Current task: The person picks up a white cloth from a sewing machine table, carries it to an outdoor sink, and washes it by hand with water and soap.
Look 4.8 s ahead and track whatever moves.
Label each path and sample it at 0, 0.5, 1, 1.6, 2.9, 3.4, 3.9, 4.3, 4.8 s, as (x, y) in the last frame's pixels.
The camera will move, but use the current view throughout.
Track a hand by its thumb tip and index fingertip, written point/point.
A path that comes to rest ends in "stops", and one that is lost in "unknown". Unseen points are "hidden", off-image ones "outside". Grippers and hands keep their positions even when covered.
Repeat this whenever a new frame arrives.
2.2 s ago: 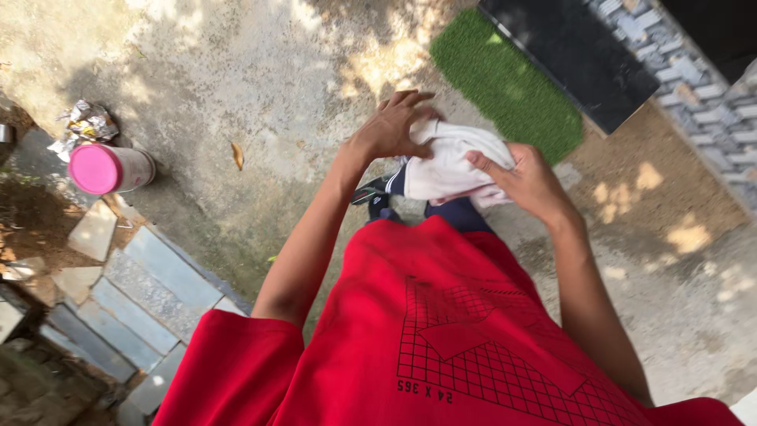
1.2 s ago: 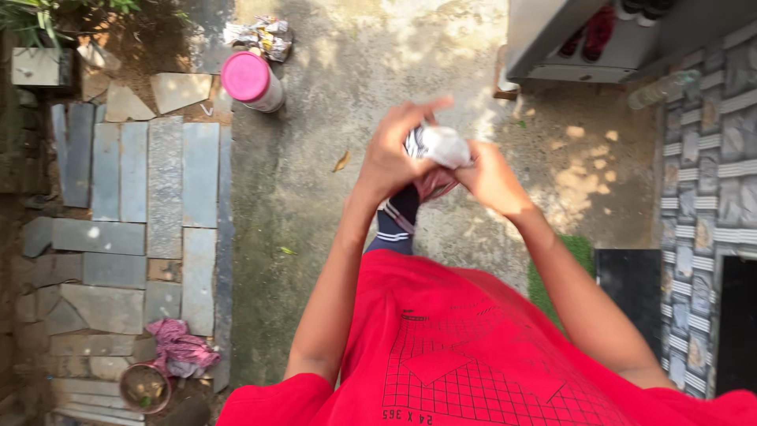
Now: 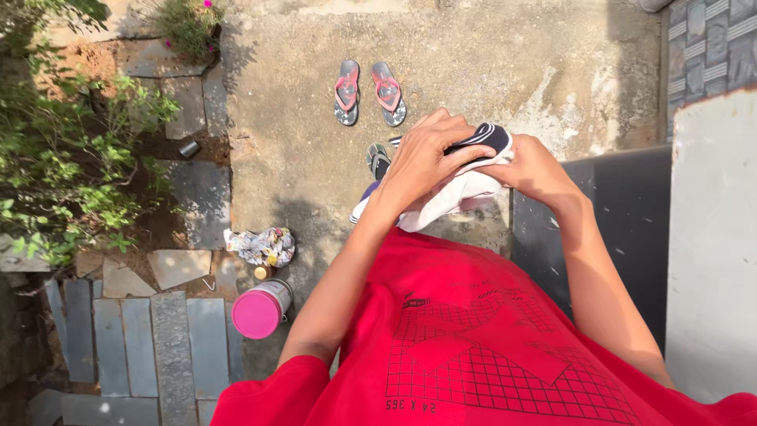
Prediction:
white cloth with navy striped trim: (464, 178) outside outside outside outside outside outside outside outside
left hand: (480, 162)/(482, 149) outside outside outside outside outside outside outside outside
right hand: (474, 176)/(472, 156) outside outside outside outside outside outside outside outside

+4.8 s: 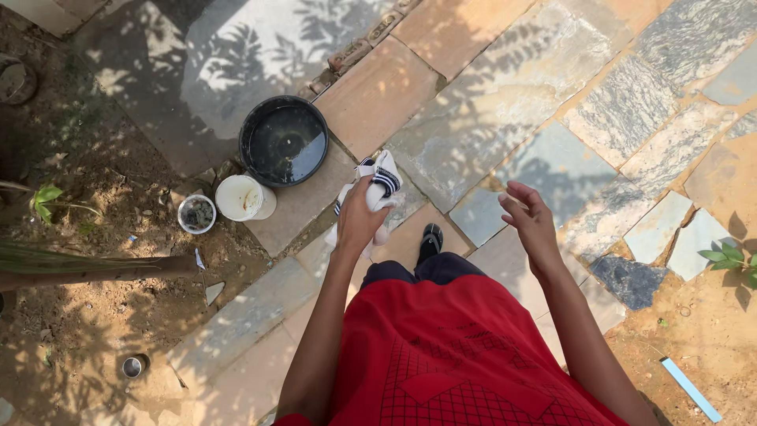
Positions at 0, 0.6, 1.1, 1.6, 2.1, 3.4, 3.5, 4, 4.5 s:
white cloth with navy striped trim: (376, 189) outside outside outside outside outside outside outside outside
left hand: (393, 205)/(376, 173) outside outside outside outside outside outside outside outside
right hand: (508, 198)/(510, 184) outside outside outside outside outside outside outside outside

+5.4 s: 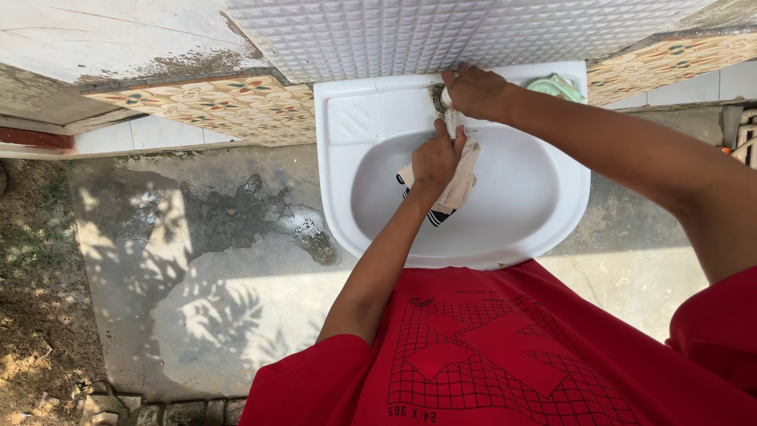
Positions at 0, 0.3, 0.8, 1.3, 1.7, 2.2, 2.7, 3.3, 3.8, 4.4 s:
white cloth with navy striped trim: (452, 185) (442, 198) (439, 194) (416, 197) (420, 180) (441, 172) (436, 189) (443, 196) (422, 170) (441, 197)
left hand: (462, 131)/(443, 135) (457, 147)/(436, 146) (453, 148)/(440, 152) (417, 158)/(429, 168) (396, 161)/(409, 167) (416, 156)/(454, 173) (417, 146)/(431, 150) (435, 140)/(429, 173) (391, 153)/(422, 156) (458, 180)/(424, 150)
right hand: (451, 111)/(449, 83) (445, 99)/(473, 78) (461, 111)/(457, 85) (428, 176)/(433, 149) (419, 149)/(422, 156) (463, 155)/(463, 154) (435, 156)/(457, 154) (438, 138)/(442, 147) (432, 147)/(435, 155) (431, 144)/(443, 141)

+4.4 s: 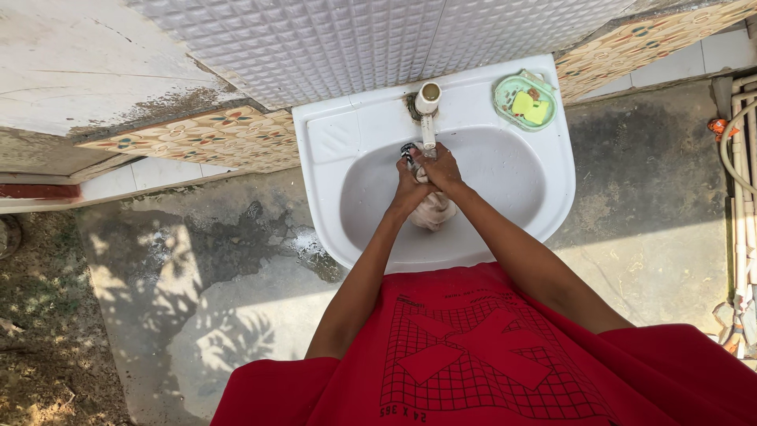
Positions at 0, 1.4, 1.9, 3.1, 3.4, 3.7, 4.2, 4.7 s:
white cloth with navy striped trim: (429, 201) (410, 186) (423, 192) (418, 175) (415, 176) (398, 169) (391, 163) (409, 192)
left hand: (443, 182)/(407, 157) (428, 179)/(401, 156) (412, 171)/(418, 176) (413, 164)/(406, 164) (410, 167)/(402, 170) (403, 164)/(391, 162) (396, 159)/(380, 153) (408, 190)/(407, 187)
right hand: (412, 151)/(424, 146) (402, 148)/(404, 153) (427, 148)/(424, 141) (426, 154)/(427, 147) stops

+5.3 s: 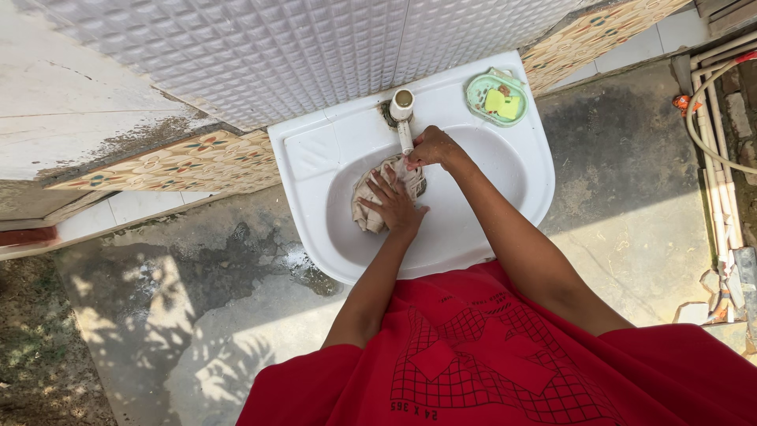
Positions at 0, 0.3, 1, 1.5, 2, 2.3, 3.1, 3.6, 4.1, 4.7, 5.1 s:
white cloth with navy striped trim: (383, 195) (398, 191) (391, 183) (362, 185) (363, 174) (366, 174) (367, 169) (366, 171) (366, 170) (369, 169) (393, 185)
left hand: (428, 209)/(391, 174) (401, 192)/(385, 184) (407, 182)/(397, 169) (371, 170)/(359, 170) (373, 158)/(368, 161) (375, 151)/(380, 154) (390, 156)/(377, 156) (394, 153)/(383, 152) (396, 155)/(384, 154) (396, 163)/(382, 158) (411, 206)/(396, 204)
right hand: (410, 164)/(409, 157) (408, 162)/(407, 156) (412, 163)/(412, 157) (404, 163)/(406, 154) (400, 177)/(407, 162) (401, 177)/(413, 158) (404, 163)/(406, 157) (402, 157)/(400, 150) stops

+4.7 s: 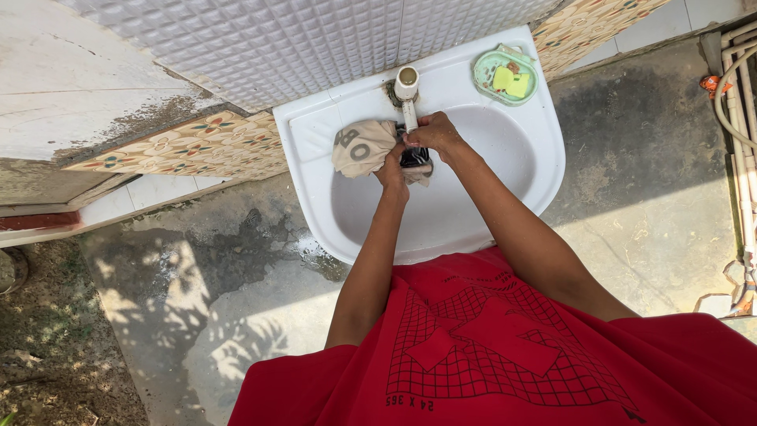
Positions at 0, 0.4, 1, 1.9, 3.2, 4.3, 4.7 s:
white cloth with navy striped trim: (375, 150) (399, 168) (398, 173) (407, 163) (426, 173) (393, 193) (413, 178)
left hand: (402, 144)/(388, 139) (418, 188)/(403, 187) (419, 187)/(397, 176) (394, 148)/(379, 152) (409, 137)/(406, 150) (396, 159)/(411, 174) (415, 143)/(428, 154)
right hand: (406, 139)/(408, 132) (405, 140)/(408, 134) (390, 149)/(417, 129) (422, 120)/(410, 137) (439, 152)/(438, 154) (402, 157)/(399, 152) (420, 111)/(411, 81)

